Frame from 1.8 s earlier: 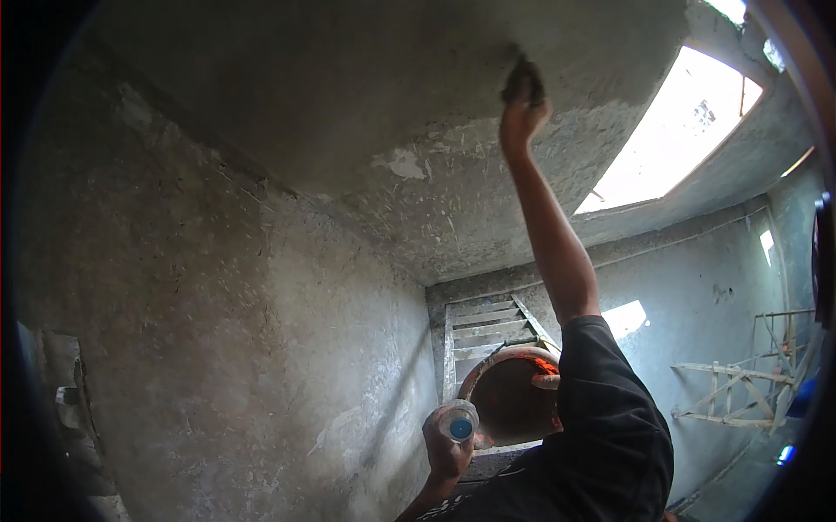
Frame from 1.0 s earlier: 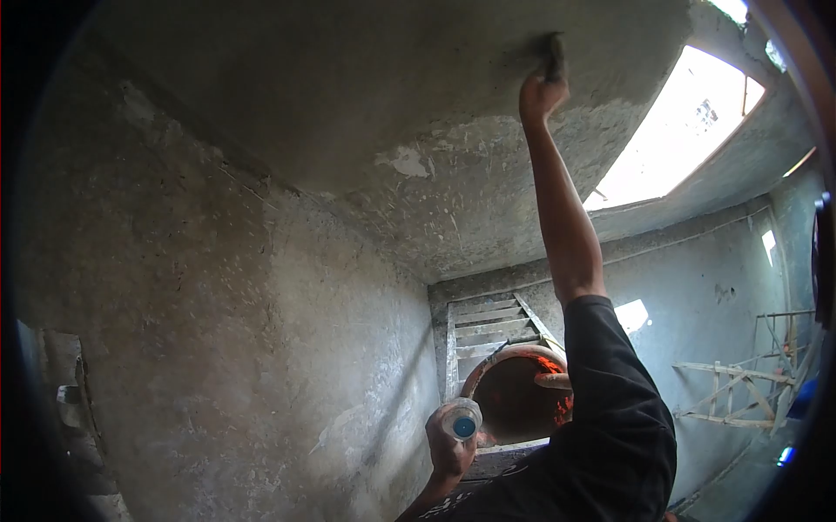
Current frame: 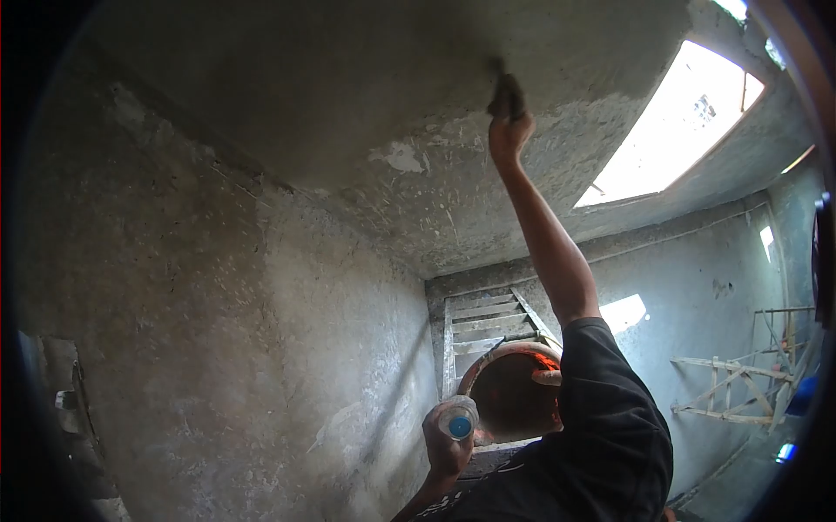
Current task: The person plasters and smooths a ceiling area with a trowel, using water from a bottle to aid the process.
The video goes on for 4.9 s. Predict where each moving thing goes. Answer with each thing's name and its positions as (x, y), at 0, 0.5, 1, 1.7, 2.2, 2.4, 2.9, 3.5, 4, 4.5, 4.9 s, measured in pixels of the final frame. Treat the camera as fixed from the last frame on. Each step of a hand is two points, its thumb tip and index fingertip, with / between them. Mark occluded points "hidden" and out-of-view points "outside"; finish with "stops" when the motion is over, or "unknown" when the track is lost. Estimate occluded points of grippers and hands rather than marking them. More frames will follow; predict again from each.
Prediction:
clear plastic bottle with blue cap: (457, 419) (455, 418) (448, 293) (472, 268) (441, 281) (435, 286) (424, 294) (417, 304) (418, 306) (418, 308) (410, 316)
small flat cement-covered trowel: (506, 97) (449, 101) (508, 62) (492, 73) (544, 68) (501, 63) (538, 84) (490, 115) (489, 105) (520, 91) (513, 77)
left hand: (472, 423)/(449, 406) (470, 420)/(447, 405) (466, 299)/(429, 281) (491, 274)/(454, 255) (464, 285)/(423, 269) (461, 286)/(418, 271) (450, 293)/(407, 280) (440, 300)/(403, 292) unknown
right hand: (498, 93)/(501, 74) (460, 103)/(464, 80) (507, 79)/(511, 51) (487, 91)/(495, 57) (527, 71)/(544, 52) (490, 86)/(507, 50) (527, 85)/(535, 68) (494, 102)/(514, 68) (487, 101)/(508, 64) (523, 85)/(535, 71) (537, 84)/(532, 71)

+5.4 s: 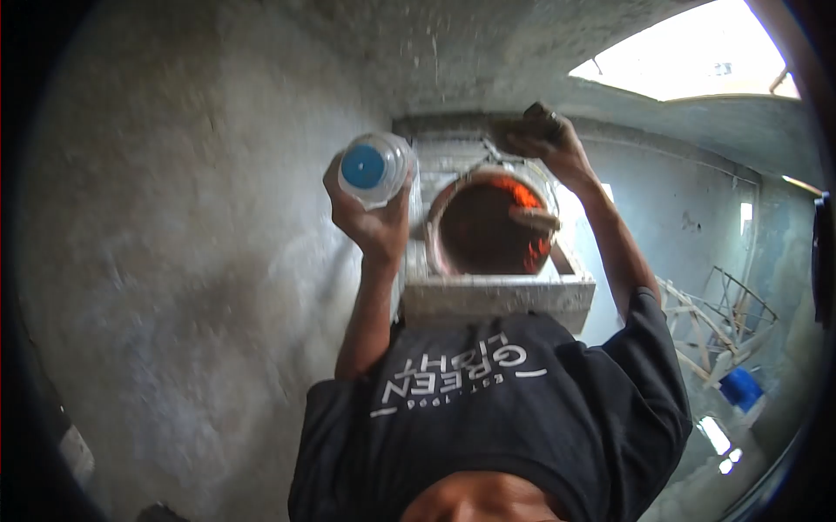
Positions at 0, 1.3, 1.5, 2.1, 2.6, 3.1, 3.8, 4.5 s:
clear plastic bottle with blue cap: (375, 170) (430, 247) (426, 246) (455, 167) (470, 160) stops
small flat cement-covered trowel: (533, 130) (475, 244) (478, 230) (558, 8) hidden hidden hidden hidden
left hand: (408, 166)/(357, 156) (438, 248)/(412, 229) (437, 247)/(406, 230) (476, 174)/(440, 152) (490, 169)/(460, 142) (490, 163)/(463, 140) (490, 168)/(459, 140) (492, 170)/(461, 141)
right hand: (519, 139)/(519, 130) (478, 248)/(477, 240) (480, 234)/(478, 229) (569, 6)/outside unknown

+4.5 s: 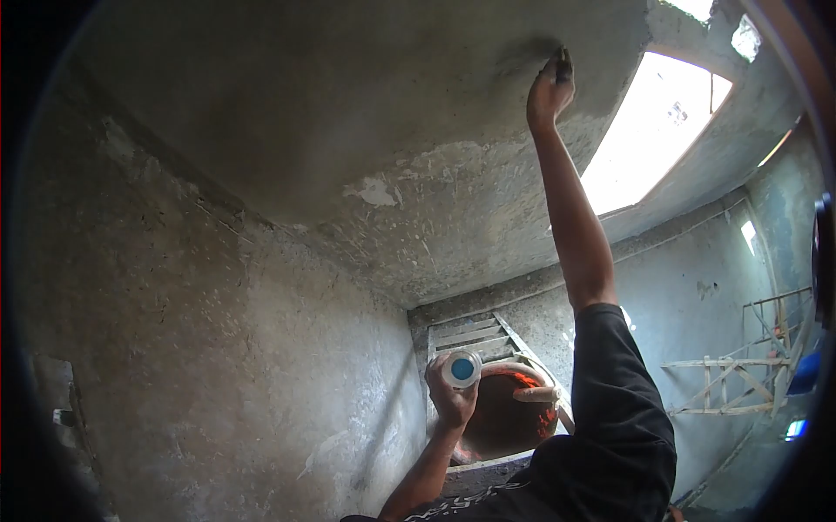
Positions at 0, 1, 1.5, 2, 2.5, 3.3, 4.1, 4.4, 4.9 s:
small flat cement-covered trowel: (562, 67) (434, 152) (528, 55) (531, 76) (441, 74) (476, 70) (441, 76) (492, 99) (461, 104)
right hand: (546, 58)/(548, 54) (443, 152)/(437, 134) (514, 64)/(528, 46) (522, 69)/(527, 60) (433, 98)/(456, 61) (467, 94)/(482, 59) (436, 96)/(446, 65) (489, 92)/(480, 83) (461, 122)/(462, 89)

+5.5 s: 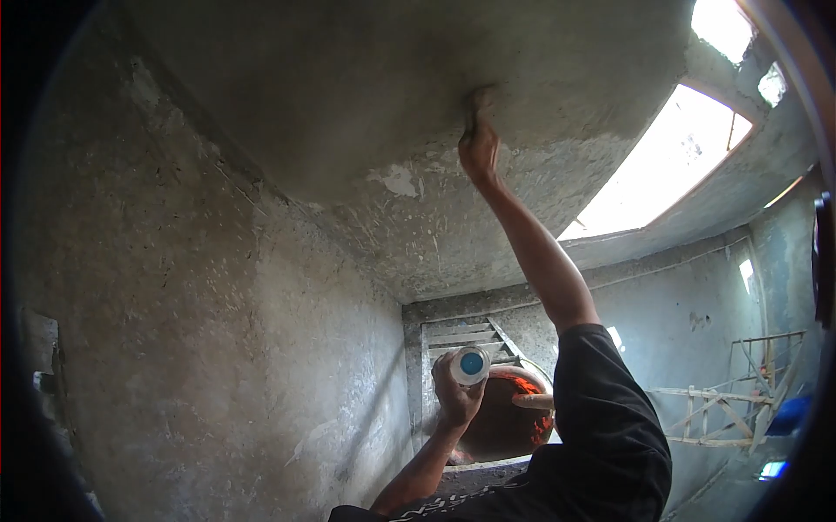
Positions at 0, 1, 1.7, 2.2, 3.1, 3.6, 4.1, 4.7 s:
clear plastic bottle with blue cap: (470, 365) (471, 366) (470, 366) (469, 367) (467, 366) (467, 365) (474, 366) (465, 431)
small flat cement-covered trowel: (475, 110) (517, 119) (523, 118) (500, 135) (518, 81) (512, 88) (525, 282) (516, 394)
left hand: (486, 370)/(456, 354) (488, 371)/(458, 353) (488, 369)/(458, 354) (485, 368)/(456, 354) (485, 370)/(455, 353) (484, 368)/(454, 353) (485, 373)/(459, 356) (471, 434)/(453, 422)
right hand: (479, 128)/(481, 97) (516, 123)/(522, 104) (515, 115)/(524, 99) (499, 134)/(503, 116) (515, 97)/(520, 75) (508, 111)/(518, 79) (534, 265)/(526, 266) (519, 394)/(521, 379)

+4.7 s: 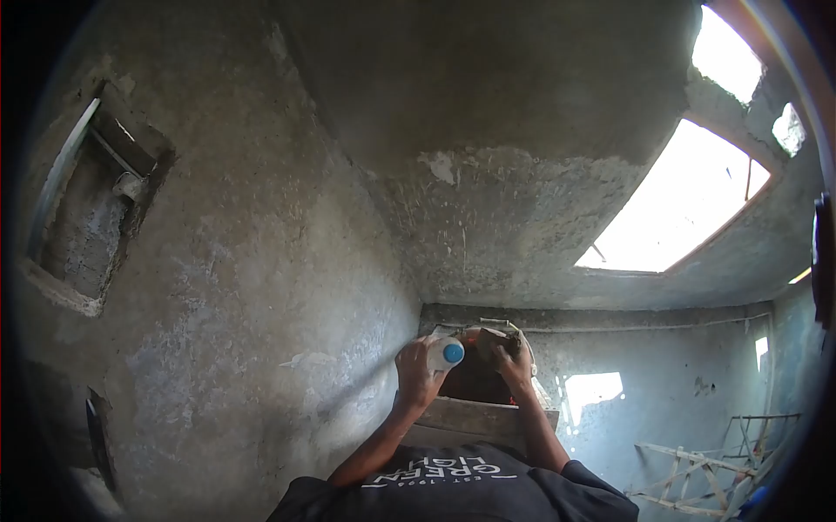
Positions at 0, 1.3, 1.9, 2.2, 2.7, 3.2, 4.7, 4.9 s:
clear plastic bottle with blue cap: (443, 354) (434, 361) (424, 357) (419, 361) stops
small flat cement-covered trowel: (495, 345) (496, 343) (487, 353) (474, 367) (472, 395) (463, 402) stops
left hand: (448, 363)/(435, 337) (441, 369)/(425, 346) (437, 361)/(415, 345) (434, 364)/(409, 345) stops
right hand: (497, 344)/(502, 332) (494, 342)/(493, 331) (489, 350)/(486, 341) (470, 369)/(472, 365) (470, 398)/(470, 393) (467, 405)/(465, 401) stops

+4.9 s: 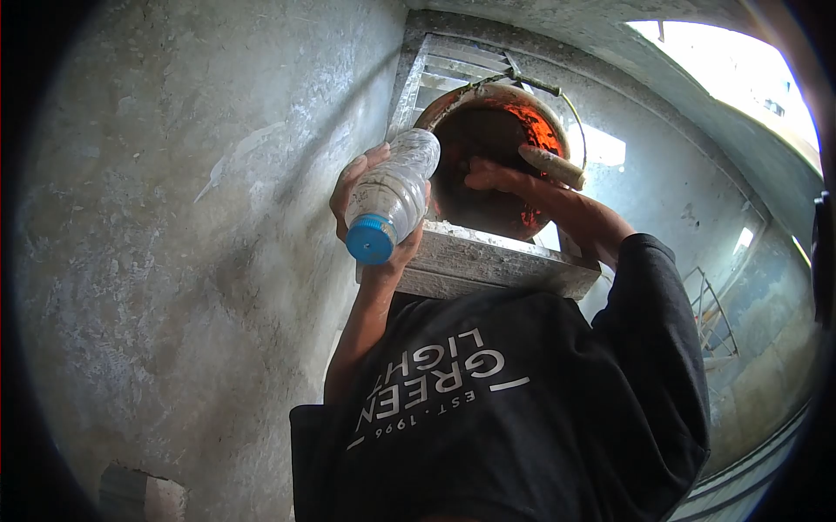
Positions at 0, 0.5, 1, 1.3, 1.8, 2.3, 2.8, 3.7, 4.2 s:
clear plastic bottle with blue cap: (389, 198) (387, 192) (389, 177) (396, 183) (529, 89) (535, 96) (535, 89) stops
small flat cement-covered trowel: (462, 172) (491, 146) (553, 122) (587, 110) hidden hidden hidden hidden hidden
left hand: (428, 187)/(363, 161) (418, 187)/(354, 163) (415, 176)/(367, 155) (425, 184)/(371, 157) (556, 110)/(521, 54) (556, 112)/(534, 64) (559, 105)/(533, 54) stops
right hand: (466, 188)/(465, 181) (492, 143)/(480, 130) (552, 119)/(544, 100) (586, 101)/(579, 83) unknown

